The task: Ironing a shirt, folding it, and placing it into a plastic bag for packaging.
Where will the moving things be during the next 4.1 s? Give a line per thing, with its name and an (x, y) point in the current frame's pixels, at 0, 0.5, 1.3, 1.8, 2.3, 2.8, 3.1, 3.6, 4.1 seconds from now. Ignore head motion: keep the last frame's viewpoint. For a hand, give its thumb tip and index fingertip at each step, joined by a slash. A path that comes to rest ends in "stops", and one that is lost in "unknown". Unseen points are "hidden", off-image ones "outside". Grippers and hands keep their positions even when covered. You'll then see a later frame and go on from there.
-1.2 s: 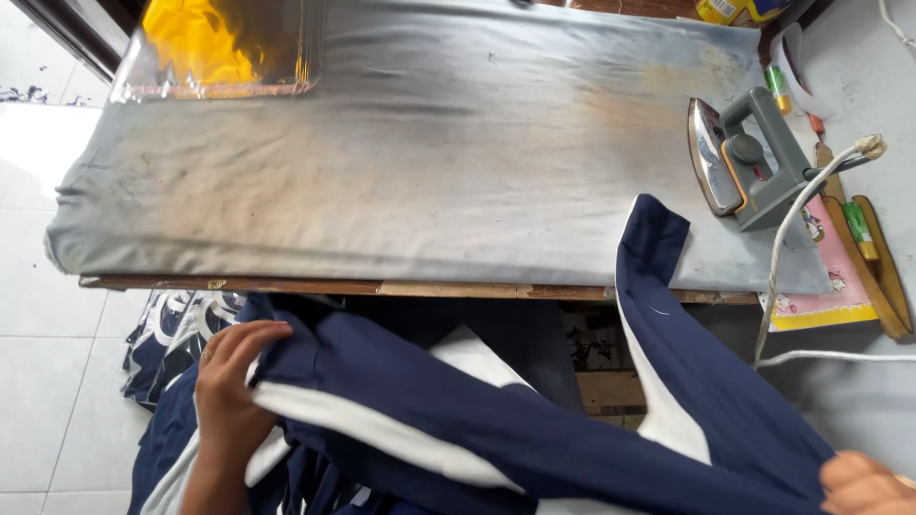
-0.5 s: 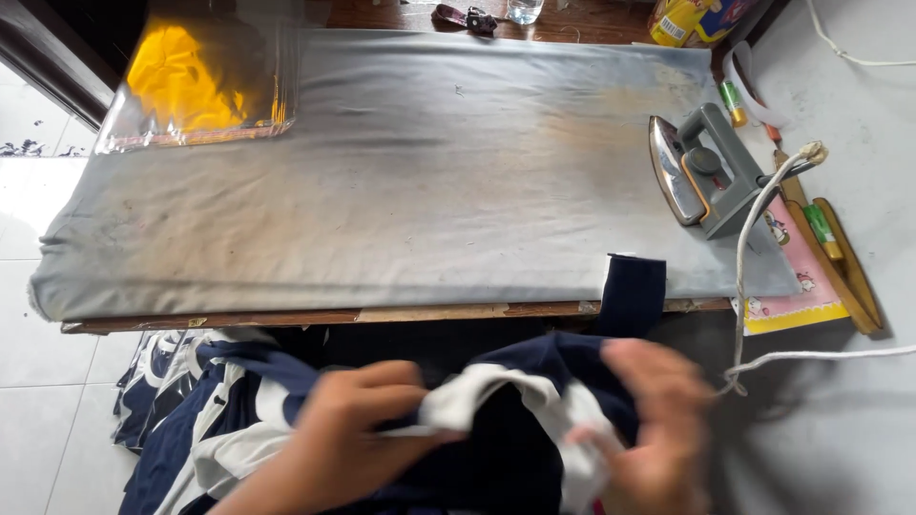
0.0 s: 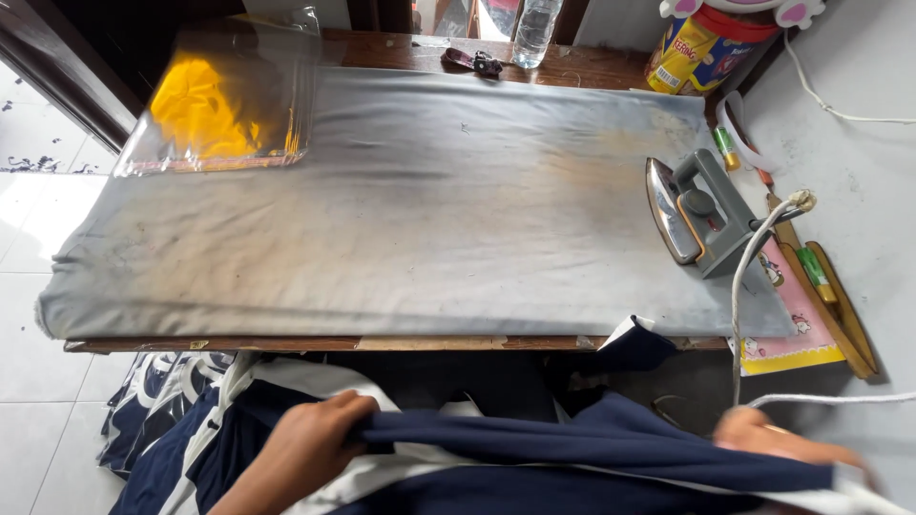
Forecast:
navy and white long-sleeved shirt: (551, 455) (505, 399) (494, 297) (466, 289) (482, 314) (472, 303) (469, 292) (478, 304) (482, 307)
gray electric iron: (698, 213) (698, 213) (698, 213) (698, 213) (698, 213) (698, 213) (698, 213) (698, 213) (655, 178)
left hand: (359, 446)/(369, 419) (146, 352)/(172, 310) (220, 242)/(200, 248) (170, 194)/(164, 203) (215, 274)/(228, 219) (208, 263)/(203, 195) (212, 256)/(195, 181) (217, 233)/(198, 181) (206, 220)/(195, 196)
right hand: (771, 421)/(847, 451) (863, 310)/(856, 314) (576, 268)/(589, 252) (506, 331)/(485, 313) (619, 252)/(632, 245) (616, 264)/(606, 237) (610, 264)/(599, 222) (664, 229)/(695, 209) (649, 155)/(655, 154)

